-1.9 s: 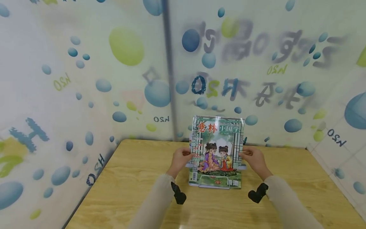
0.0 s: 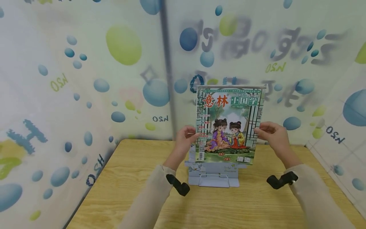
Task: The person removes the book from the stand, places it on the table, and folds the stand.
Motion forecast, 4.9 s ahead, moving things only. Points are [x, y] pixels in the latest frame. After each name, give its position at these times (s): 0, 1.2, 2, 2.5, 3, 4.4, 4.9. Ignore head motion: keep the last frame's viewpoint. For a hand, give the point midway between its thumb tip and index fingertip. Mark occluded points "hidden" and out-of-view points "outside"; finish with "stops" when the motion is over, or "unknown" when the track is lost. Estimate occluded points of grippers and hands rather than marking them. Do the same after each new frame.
green illustrated magazine: [228, 125] [274, 163] [286, 187] [283, 194] [282, 195] [280, 188] [280, 188]
lavender unicorn folding book stand: [214, 173] [214, 173] [214, 173] [214, 173] [214, 173] [214, 173] [212, 161]
left hand: [196, 132] [241, 165] [254, 189] [255, 194] [255, 197] [220, 160] [196, 150]
right hand: [253, 128] [297, 160] unknown

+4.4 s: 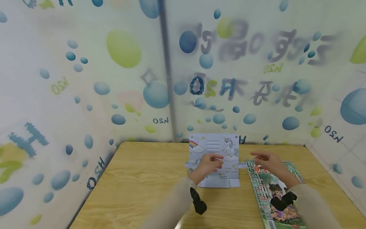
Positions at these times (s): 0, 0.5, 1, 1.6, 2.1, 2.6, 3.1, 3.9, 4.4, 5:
lavender unicorn folding book stand: [214, 161] [214, 161] [214, 161] [213, 160] [208, 162] [206, 165] stops
left hand: [221, 161] [196, 151] [186, 146] [189, 148] [185, 154] [183, 161] [184, 163] stops
right hand: [249, 156] [237, 146] [235, 144] [232, 144] [226, 142] [221, 141] [221, 140] [223, 150] [214, 176] [214, 178]

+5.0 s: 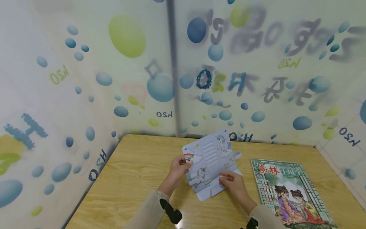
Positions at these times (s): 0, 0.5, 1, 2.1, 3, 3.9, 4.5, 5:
lavender unicorn folding book stand: [210, 165] [211, 165] [211, 166] [212, 171] stops
left hand: [187, 161] [188, 161] [188, 164] [197, 175] [208, 182] [206, 187] [193, 155] [199, 155]
right hand: [217, 177] [218, 177] [218, 176] [223, 174] [226, 172] [225, 173] [212, 182] [207, 181]

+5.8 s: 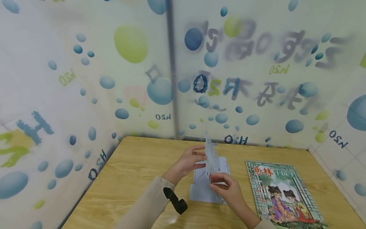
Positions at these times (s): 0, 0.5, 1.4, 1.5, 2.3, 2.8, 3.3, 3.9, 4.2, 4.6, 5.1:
lavender unicorn folding book stand: [211, 172] [216, 174] [218, 174] [218, 174] [219, 172] [219, 173] [213, 173] [207, 168] [205, 166] [204, 167] [202, 170]
left hand: [204, 152] [216, 151] [199, 170] [201, 173] [206, 180] [208, 183] [217, 151] [194, 155] [187, 158] [180, 161] [175, 168]
right hand: [207, 180] [217, 179] [222, 179] [222, 180] [225, 178] [225, 179] [218, 179] [199, 180] [193, 181] [186, 183] [181, 188]

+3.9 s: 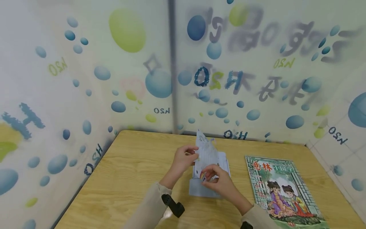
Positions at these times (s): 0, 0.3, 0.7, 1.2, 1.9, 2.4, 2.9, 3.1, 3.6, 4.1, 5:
lavender unicorn folding book stand: [208, 165] [206, 163] [204, 164] [202, 166] [202, 168] stops
left hand: [195, 152] [187, 155] [180, 157] [175, 164] [174, 170] stops
right hand: [199, 177] [193, 178] [186, 180] [181, 185] [180, 189] [179, 188] [207, 180] [219, 179] [227, 182] [225, 180] [221, 182]

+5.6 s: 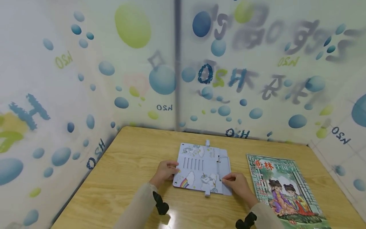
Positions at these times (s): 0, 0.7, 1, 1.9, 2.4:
left hand: [176, 168] [175, 166] [185, 158] [206, 142] [206, 143]
right hand: [221, 181] [223, 181] [216, 186] [204, 195] [204, 193]

